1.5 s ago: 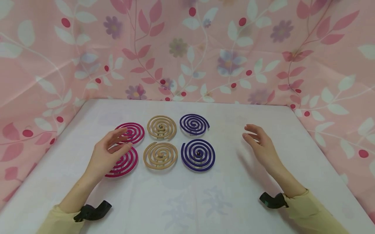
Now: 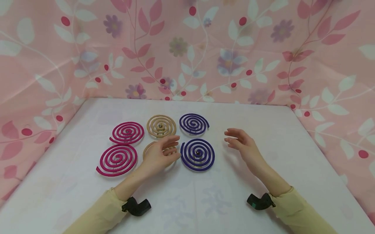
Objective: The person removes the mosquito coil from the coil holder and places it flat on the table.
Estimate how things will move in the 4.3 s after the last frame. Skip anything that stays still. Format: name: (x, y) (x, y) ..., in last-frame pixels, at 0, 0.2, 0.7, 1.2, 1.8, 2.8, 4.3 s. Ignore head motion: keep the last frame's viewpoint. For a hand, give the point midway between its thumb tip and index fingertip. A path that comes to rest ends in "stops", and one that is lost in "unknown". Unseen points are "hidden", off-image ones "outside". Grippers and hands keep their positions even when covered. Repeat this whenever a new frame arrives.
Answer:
left hand: (177, 147) (179, 148) (183, 152) (185, 154) (187, 157) (185, 154) (185, 154)
right hand: (227, 134) (223, 138) (216, 144) (214, 148) stops

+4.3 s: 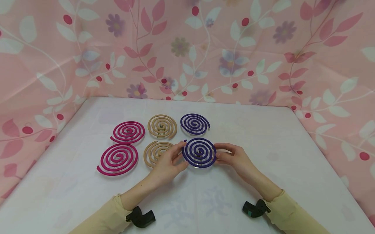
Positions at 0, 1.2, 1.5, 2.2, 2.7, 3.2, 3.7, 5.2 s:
purple mosquito coil: (199, 152) (216, 137) (220, 133) (227, 123) (230, 115) (232, 113) (232, 115) (232, 119)
left hand: (186, 154) (199, 135) (205, 131) (212, 122) (217, 115) (221, 113) (222, 118) (222, 120)
right hand: (214, 151) (229, 137) (234, 132) (241, 123) (244, 115) (244, 112) (245, 116) (245, 119)

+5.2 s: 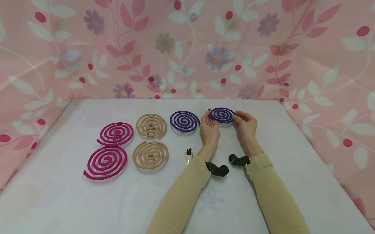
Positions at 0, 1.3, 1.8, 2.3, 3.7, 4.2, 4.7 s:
left hand: (212, 116) (214, 118) (213, 119) (213, 119) (186, 98) (161, 105) (164, 110)
right hand: (234, 114) (234, 115) (235, 116) (235, 116) (229, 97) (223, 95) (210, 99)

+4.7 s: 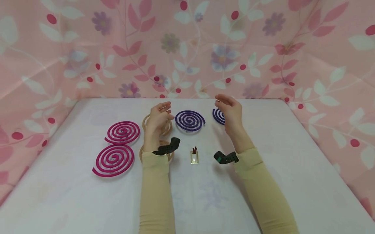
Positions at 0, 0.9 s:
right hand: (216, 98) (204, 112)

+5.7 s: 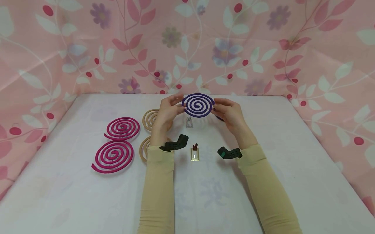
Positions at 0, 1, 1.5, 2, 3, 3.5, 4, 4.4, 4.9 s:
purple mosquito coil: (197, 105) (199, 103) (206, 101) (214, 103) (226, 118) (229, 130) (230, 133) stops
left hand: (182, 101) (183, 99) (190, 98) (197, 98) (212, 115) (214, 128) (217, 134) (221, 136) (223, 139)
right hand: (213, 102) (215, 101) (220, 99) (230, 100) (240, 115) (244, 128) (245, 129) (247, 130) (249, 130)

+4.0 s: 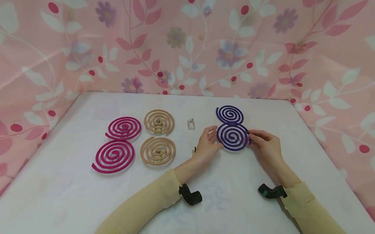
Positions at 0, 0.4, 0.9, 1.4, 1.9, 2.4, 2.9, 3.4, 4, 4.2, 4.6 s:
left hand: (219, 137) (223, 139) (226, 142) (227, 143) (228, 143) (226, 142) (225, 143) (225, 143) (225, 144) (223, 142) (175, 144)
right hand: (248, 133) (250, 134) (252, 134) (253, 135) (252, 133) (250, 134) (250, 135) (250, 135) (250, 135) (252, 131) (226, 130)

